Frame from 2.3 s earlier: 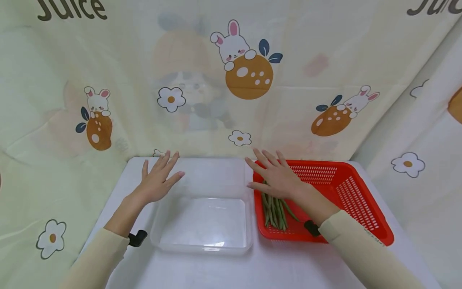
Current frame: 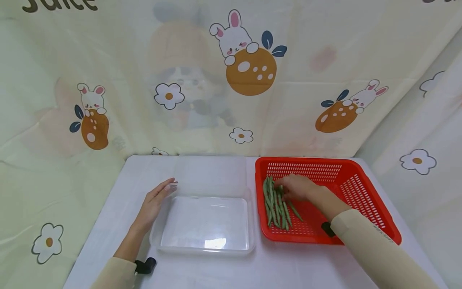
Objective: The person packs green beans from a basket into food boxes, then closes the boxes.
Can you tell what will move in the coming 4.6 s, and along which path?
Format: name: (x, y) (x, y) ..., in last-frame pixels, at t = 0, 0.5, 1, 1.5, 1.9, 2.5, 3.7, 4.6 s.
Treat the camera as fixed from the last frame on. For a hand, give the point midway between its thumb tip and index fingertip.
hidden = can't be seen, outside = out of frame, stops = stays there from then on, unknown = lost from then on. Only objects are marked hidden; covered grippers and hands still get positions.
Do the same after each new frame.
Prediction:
green bean: (290, 204) (289, 197) (265, 180) (238, 182) (214, 185) (196, 192) (184, 219) (182, 220)
right hand: (283, 193) (283, 188) (264, 177) (238, 179) (215, 181) (198, 187) (189, 210) (193, 199)

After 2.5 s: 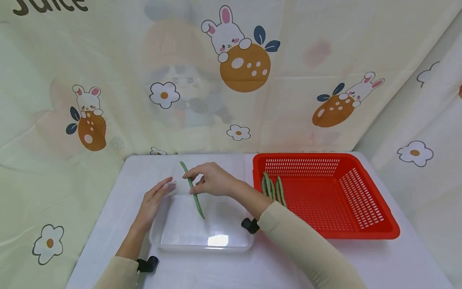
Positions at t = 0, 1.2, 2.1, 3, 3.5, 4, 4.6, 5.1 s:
green bean: (193, 190) (183, 218) stops
right hand: (196, 185) (188, 208) (191, 197) (226, 169) (247, 165) (268, 167) (270, 182) (270, 181)

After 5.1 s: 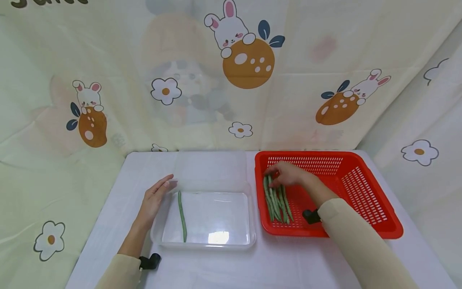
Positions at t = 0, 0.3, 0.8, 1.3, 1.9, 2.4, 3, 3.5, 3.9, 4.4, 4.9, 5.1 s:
green bean: (272, 197) (272, 194) (269, 187) (264, 173) (247, 164) (226, 173) (207, 184) (196, 192) (191, 201) (186, 213) (187, 218) (187, 217)
right hand: (272, 180) (272, 176) (270, 165) (265, 150) (248, 142) (230, 151) (208, 163) (198, 171) (193, 180) (190, 190) (193, 199) (193, 200)

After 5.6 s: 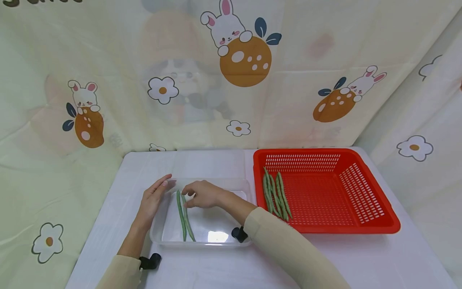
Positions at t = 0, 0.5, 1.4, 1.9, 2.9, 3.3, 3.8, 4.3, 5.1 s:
right hand: (192, 198) (197, 178) (226, 159) (246, 151) (266, 158) (269, 170) stops

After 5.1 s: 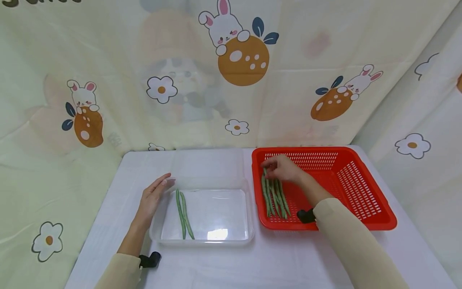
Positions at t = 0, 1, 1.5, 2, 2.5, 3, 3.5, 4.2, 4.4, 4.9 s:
green bean: (269, 191) (258, 171) (239, 171) (217, 177) (201, 189) (194, 202) (191, 210) stops
right hand: (268, 169) (255, 148) (238, 148) (220, 152) (207, 163) (201, 177) (197, 187) (198, 194) (199, 189) (219, 166)

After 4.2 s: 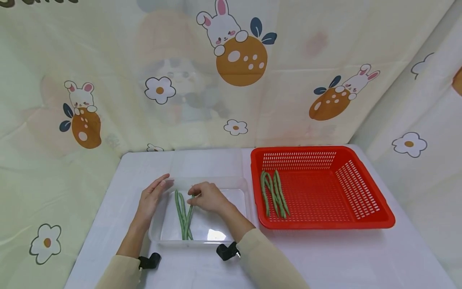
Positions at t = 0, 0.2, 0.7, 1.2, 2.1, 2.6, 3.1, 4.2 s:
green bean: (280, 192) (280, 192) (280, 192) (280, 192) (280, 192) (288, 193) (286, 193) (264, 186)
right hand: (197, 195) (198, 190) (217, 166) (249, 154) (277, 167) (279, 174) (280, 176) (264, 164)

